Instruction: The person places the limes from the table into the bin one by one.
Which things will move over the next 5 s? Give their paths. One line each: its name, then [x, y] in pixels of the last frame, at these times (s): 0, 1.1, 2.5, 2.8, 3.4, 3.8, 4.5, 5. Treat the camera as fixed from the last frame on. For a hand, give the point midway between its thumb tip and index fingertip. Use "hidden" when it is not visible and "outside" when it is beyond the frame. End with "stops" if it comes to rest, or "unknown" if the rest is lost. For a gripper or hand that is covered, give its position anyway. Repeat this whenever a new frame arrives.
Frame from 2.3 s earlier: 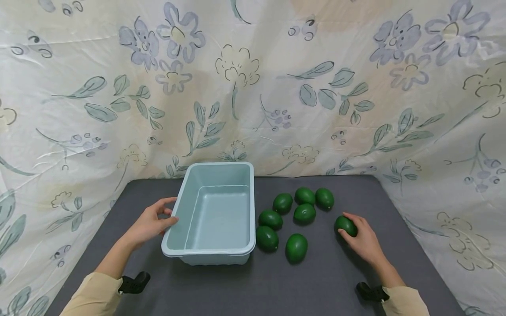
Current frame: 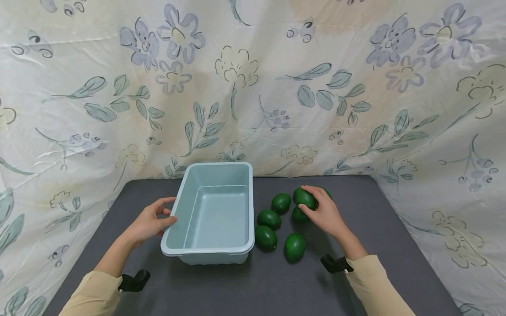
green lime: [307, 201] [279, 185] [237, 180] [229, 180] [221, 182] [205, 208] stops
right hand: [303, 197] [276, 182] [233, 177] [226, 178] [218, 179] [228, 176] [263, 179] [280, 196]

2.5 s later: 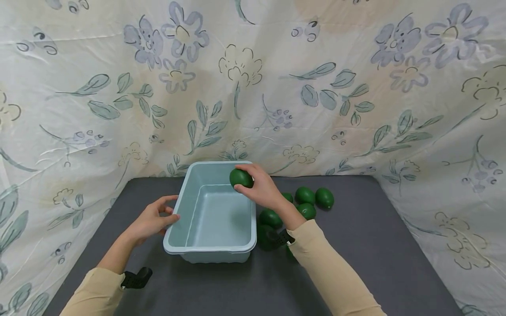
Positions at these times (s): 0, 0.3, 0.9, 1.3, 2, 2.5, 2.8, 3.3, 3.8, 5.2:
green lime: [241, 179] [233, 179] [225, 181] [209, 208] stops
right hand: [236, 177] [229, 177] [221, 178] [231, 175] [266, 179] [283, 195] [290, 208] [297, 226] [295, 238] [296, 234]

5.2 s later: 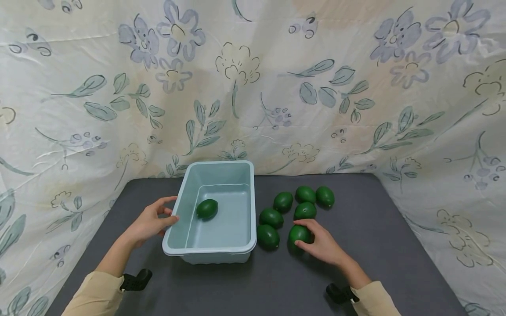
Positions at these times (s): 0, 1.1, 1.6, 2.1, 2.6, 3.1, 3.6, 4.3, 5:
green lime: [299, 238] [296, 216] [292, 206] [287, 198] [277, 189] [268, 182] [257, 179] [242, 179] [228, 185]
right hand: [296, 233] [292, 212] [289, 201] [285, 192] [275, 184] [265, 177] [254, 173] [239, 175] [223, 181]

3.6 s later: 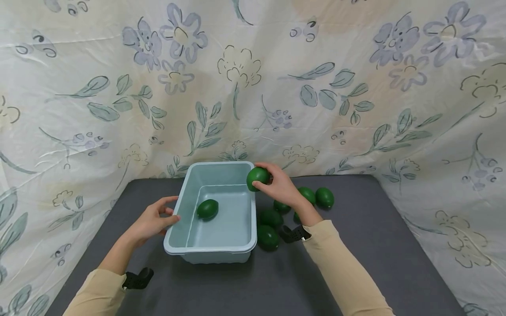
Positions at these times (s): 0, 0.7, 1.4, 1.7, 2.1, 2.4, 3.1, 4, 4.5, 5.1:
green lime: [258, 179] [243, 180] [229, 186] [225, 187] [240, 196] stops
right hand: [255, 174] [240, 175] [225, 181] [221, 182] [229, 178] [236, 179] [259, 191] [268, 221] [268, 232] [267, 237]

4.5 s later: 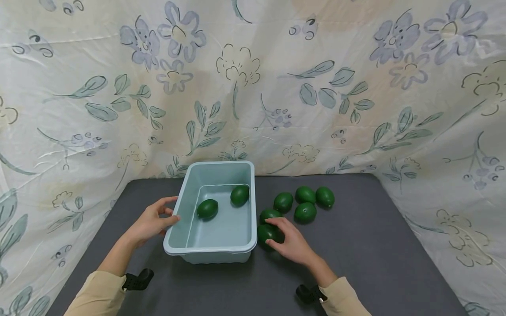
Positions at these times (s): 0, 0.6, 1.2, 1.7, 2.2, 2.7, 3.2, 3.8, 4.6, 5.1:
green lime: [268, 236] [268, 236] [269, 237] [271, 230] [276, 219] [280, 207] [280, 197] [272, 187] [249, 180] [237, 179]
right hand: [268, 232] [266, 236] [267, 237] [270, 229] [277, 218] [281, 205] [280, 194] [273, 185] [251, 177] [239, 175]

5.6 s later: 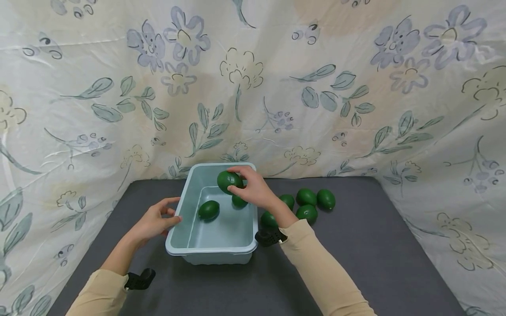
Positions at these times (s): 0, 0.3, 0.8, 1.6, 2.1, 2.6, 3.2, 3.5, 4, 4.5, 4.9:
green lime: [229, 182] [224, 183] [236, 211] stops
green lime: [269, 220] [269, 220] [269, 220] [269, 220] [269, 220] [269, 220] [273, 219] [273, 219] [274, 219] [277, 216] [280, 208]
right hand: [228, 180] [224, 181] [223, 181] [250, 183] [264, 193] [269, 205] [270, 215] [270, 218] [271, 218] [273, 213] [277, 205]

